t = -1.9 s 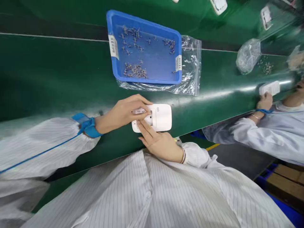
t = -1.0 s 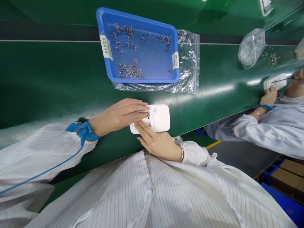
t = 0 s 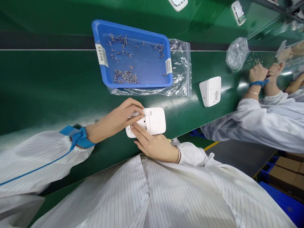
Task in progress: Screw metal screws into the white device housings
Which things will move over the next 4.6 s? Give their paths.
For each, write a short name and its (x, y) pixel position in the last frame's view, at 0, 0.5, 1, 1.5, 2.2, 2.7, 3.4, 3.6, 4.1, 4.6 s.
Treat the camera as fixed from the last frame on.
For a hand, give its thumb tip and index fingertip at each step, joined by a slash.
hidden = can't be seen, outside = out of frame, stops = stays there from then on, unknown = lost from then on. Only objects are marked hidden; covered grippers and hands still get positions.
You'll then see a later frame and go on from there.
small yellow-green screwdriver: hidden hidden (141, 116) (151, 121) (158, 124) (157, 125) (156, 119) stops
left hand: (142, 118)/(143, 115) (145, 116)/(149, 105) (146, 117)/(150, 107) (146, 119)/(151, 105) (145, 115)/(149, 107) (145, 115)/(150, 108) (144, 117)/(150, 111) stops
right hand: (138, 144)/(131, 128) (143, 145)/(143, 136) (155, 82)/(139, 105) unknown

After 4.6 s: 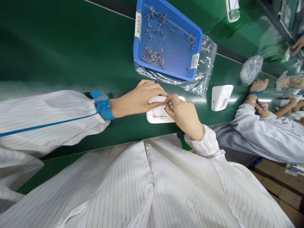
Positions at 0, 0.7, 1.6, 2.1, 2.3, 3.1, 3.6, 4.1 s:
small yellow-green screwdriver: (171, 106) (172, 107) (172, 114) (171, 109) (172, 109) (173, 115) (173, 119) (176, 123)
left hand: (164, 104)/(168, 99) (166, 105)/(168, 100) (166, 105)/(169, 99) (165, 104)/(169, 99) (165, 105)/(169, 99) (159, 99)/(163, 101) (163, 112)/(167, 107) (164, 116)/(166, 118)
right hand: (167, 103)/(169, 102) (167, 104)/(170, 103) (167, 109)/(167, 105) (165, 106)/(169, 105) (165, 106)/(168, 104) (163, 114)/(159, 113) (167, 111)/(164, 108) (171, 116)/(167, 114)

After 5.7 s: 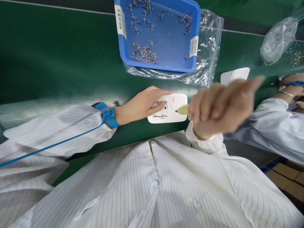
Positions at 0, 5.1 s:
left hand: (165, 104)/(172, 93) (166, 62)/(171, 51)

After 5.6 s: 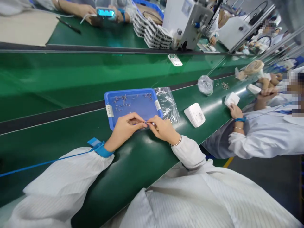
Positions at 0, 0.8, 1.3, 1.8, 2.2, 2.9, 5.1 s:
white device housing: (195, 115) (195, 115) (168, 146) (152, 152) (152, 152) (150, 153) (148, 151)
left hand: (149, 123)/(143, 124) (158, 148)/(157, 150) (155, 156)/(156, 155) (146, 153)/(147, 152) (145, 152)/(148, 150) (148, 150)/(147, 138) (160, 163)/(159, 140)
right hand: (148, 125)/(146, 122) (180, 133)/(179, 129) (166, 161)/(156, 151) (153, 175)/(140, 162) (151, 176)/(140, 163) unknown

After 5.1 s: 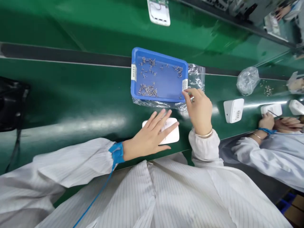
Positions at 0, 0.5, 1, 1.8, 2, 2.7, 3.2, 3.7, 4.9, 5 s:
white device housing: (162, 131) outside outside outside outside hidden hidden hidden hidden hidden
white device housing: (234, 110) (234, 110) (234, 110) (234, 110) (234, 110) (234, 110) (234, 110) (176, 131) (162, 130) (162, 130)
left hand: (168, 145)/(177, 125) outside (115, 21)/(115, 26) (166, 98)/(166, 92) (164, 100)/(161, 93) (167, 109)/(161, 106) (166, 122)/(161, 120) (166, 129)/(163, 129) (162, 126)/(165, 117) (162, 126)/(165, 117)
right hand: (182, 99)/(180, 99) (178, 99)/(181, 100) (176, 96)/(178, 97) (167, 100)/(166, 97) (163, 99)/(161, 89) (161, 108)/(162, 105) (206, 112)/(219, 108) (162, 148)/(159, 131) unknown

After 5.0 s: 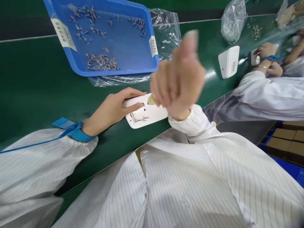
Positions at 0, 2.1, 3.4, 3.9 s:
white device housing: (146, 110) (150, 112) (130, 76) (137, 93)
left hand: (143, 105)/(144, 94) (143, 106)/(146, 97) (108, 48)/outside (130, 117)/(138, 103)

